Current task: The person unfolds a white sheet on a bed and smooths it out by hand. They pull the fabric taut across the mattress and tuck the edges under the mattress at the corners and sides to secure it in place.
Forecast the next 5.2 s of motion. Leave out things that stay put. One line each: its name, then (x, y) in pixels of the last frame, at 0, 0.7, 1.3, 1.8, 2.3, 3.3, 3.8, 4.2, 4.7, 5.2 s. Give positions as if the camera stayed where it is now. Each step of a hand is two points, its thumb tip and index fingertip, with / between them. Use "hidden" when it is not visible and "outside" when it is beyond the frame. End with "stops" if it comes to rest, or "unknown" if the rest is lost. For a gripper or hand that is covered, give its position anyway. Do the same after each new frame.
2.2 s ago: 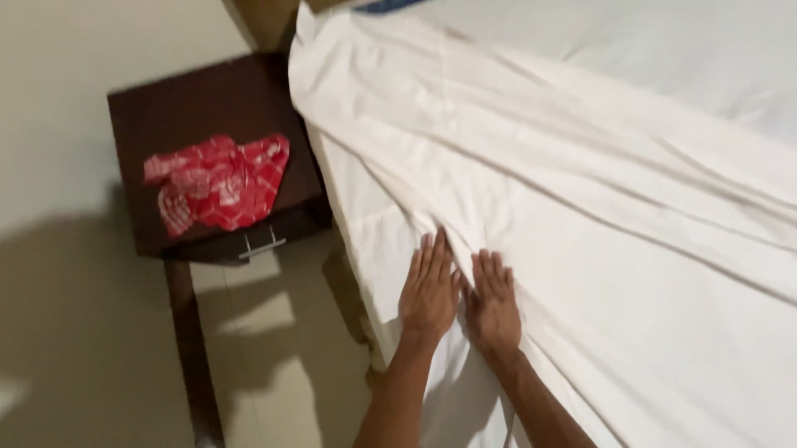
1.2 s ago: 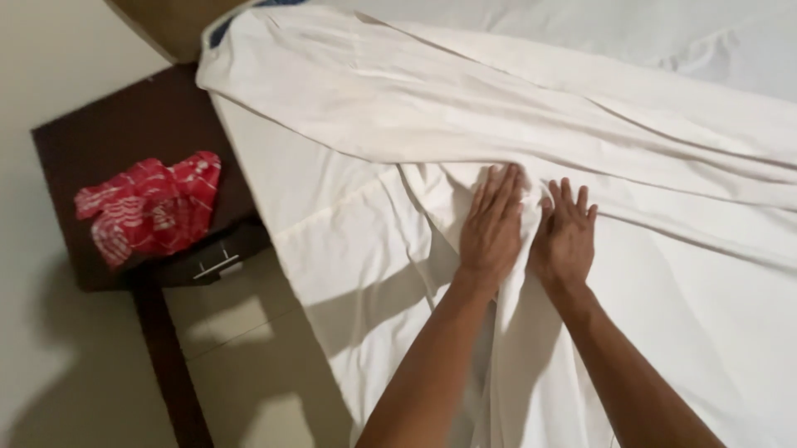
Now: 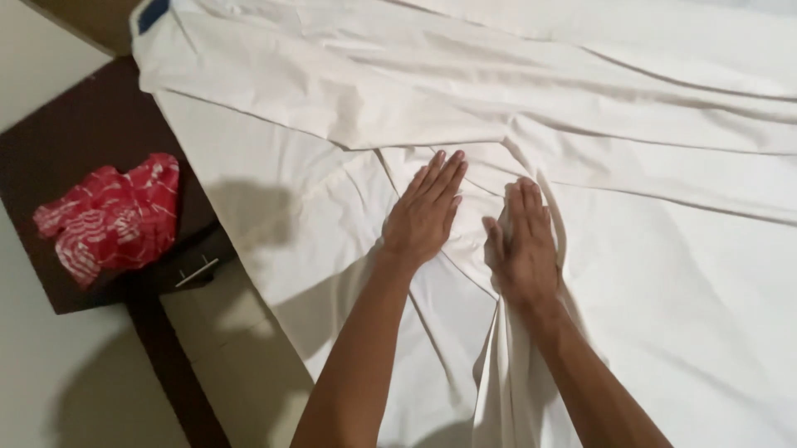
white bed sheet: (592, 187) (603, 204) (573, 237) (497, 239) (479, 233) (509, 220) (499, 239) stops
left hand: (460, 203)/(463, 165) (493, 185)/(501, 150) (405, 258)/(421, 231) (335, 301)/(350, 272) (317, 291)/(332, 261) (397, 192)/(399, 158) (369, 240)/(377, 211) (369, 228)/(371, 197) (376, 224)/(382, 205) (376, 218)/(376, 180)
right hand: (488, 227)/(513, 190) (522, 211)/(527, 191) (454, 278)/(446, 255) (376, 324)/(369, 303) (349, 311)/(343, 293) (426, 216)/(425, 200) (399, 263)/(404, 239) (378, 263)/(402, 227) (405, 252)/(405, 227) (395, 254)/(390, 230)

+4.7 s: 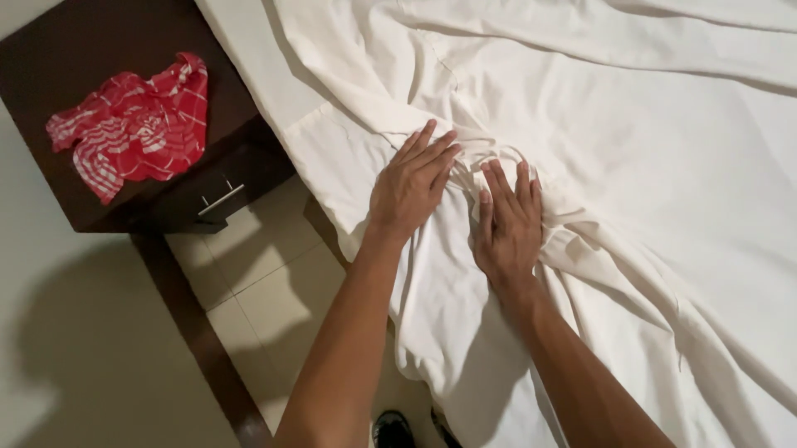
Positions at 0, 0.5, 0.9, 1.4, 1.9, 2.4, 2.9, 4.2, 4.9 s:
white bed sheet: (598, 180) (598, 180) (599, 182) (574, 175) (522, 178) (502, 158) (486, 146) (562, 97) (458, 103)
left hand: (452, 161)/(459, 142) (446, 158)/(453, 114) (432, 168)/(458, 134) (395, 199)/(414, 179) (304, 258)/(325, 232) (332, 229)/(327, 201) (391, 133)/(363, 87) (527, 63)/(513, 18) (301, 44)/(268, 10)
right hand: (486, 194)/(486, 166) (474, 195)/(469, 169) (465, 195)/(458, 168) (441, 219)/(430, 190) (350, 285)/(333, 254) (355, 257)/(349, 222) (391, 98)/(409, 44) (540, 48)/(553, 7) (314, 66)/(319, 32)

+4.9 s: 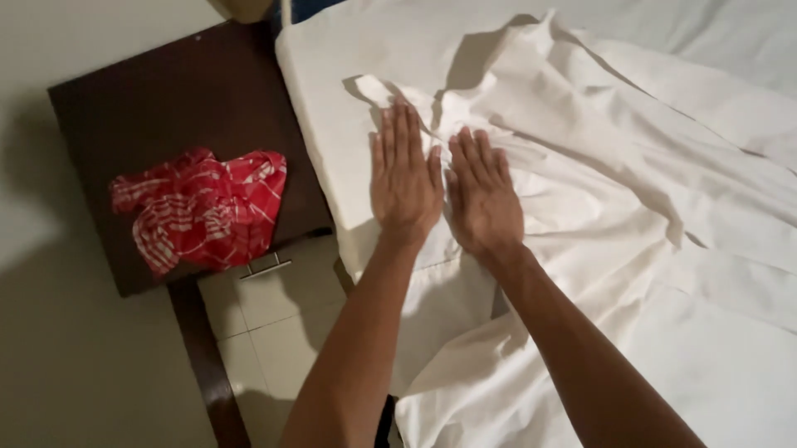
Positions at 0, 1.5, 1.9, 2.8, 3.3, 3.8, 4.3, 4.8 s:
white bed sheet: (598, 255) (550, 187) (524, 160) (557, 178) (553, 161) (557, 153) (553, 161) (549, 148)
left hand: (437, 149)/(409, 110) (370, 99)/(373, 58) (355, 80)/(330, 48) (370, 89)/(363, 52) (387, 85)/(352, 49) (415, 88)/(393, 37) (473, 100)/(458, 66) (433, 71)/(401, 39)
right hand: (450, 179)/(456, 141) (395, 117)/(383, 85) (381, 81)/(381, 39) (475, 37)/(479, 9) (456, 40)/outside (446, 45)/(446, 21) (502, 61)/(497, 28) (440, 54)/(451, 19)

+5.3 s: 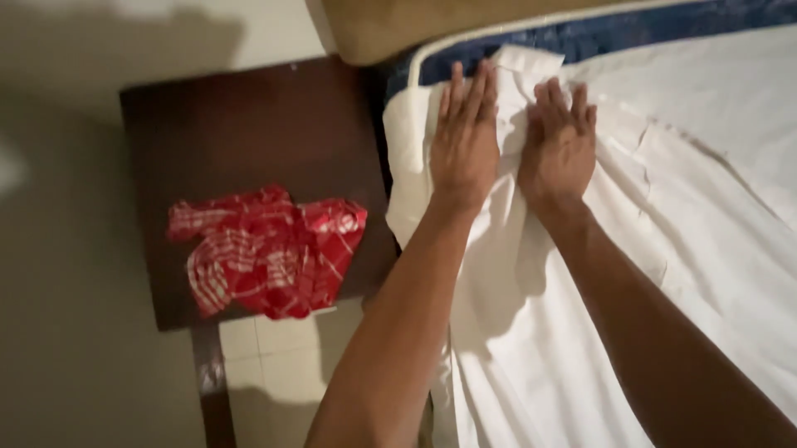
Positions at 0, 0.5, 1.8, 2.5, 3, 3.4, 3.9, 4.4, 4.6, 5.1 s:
white bed sheet: (610, 274) (608, 271) outside outside outside outside outside outside outside outside
left hand: (481, 120)/(487, 71) (459, 90)/(440, 40) (445, 399)/(419, 351) (421, 362)/(400, 326) (398, 354)/(389, 324) (366, 412)/(331, 359) (468, 386)/(470, 343) outside/(482, 419) outside outside
right hand: (529, 115)/(531, 88) (469, 94)/(470, 60) (488, 386)/(510, 347) (487, 373)/(505, 338) (491, 375)/(506, 341) (475, 400)/(490, 357) (494, 410)/(516, 359) outside/(529, 423) outside outside

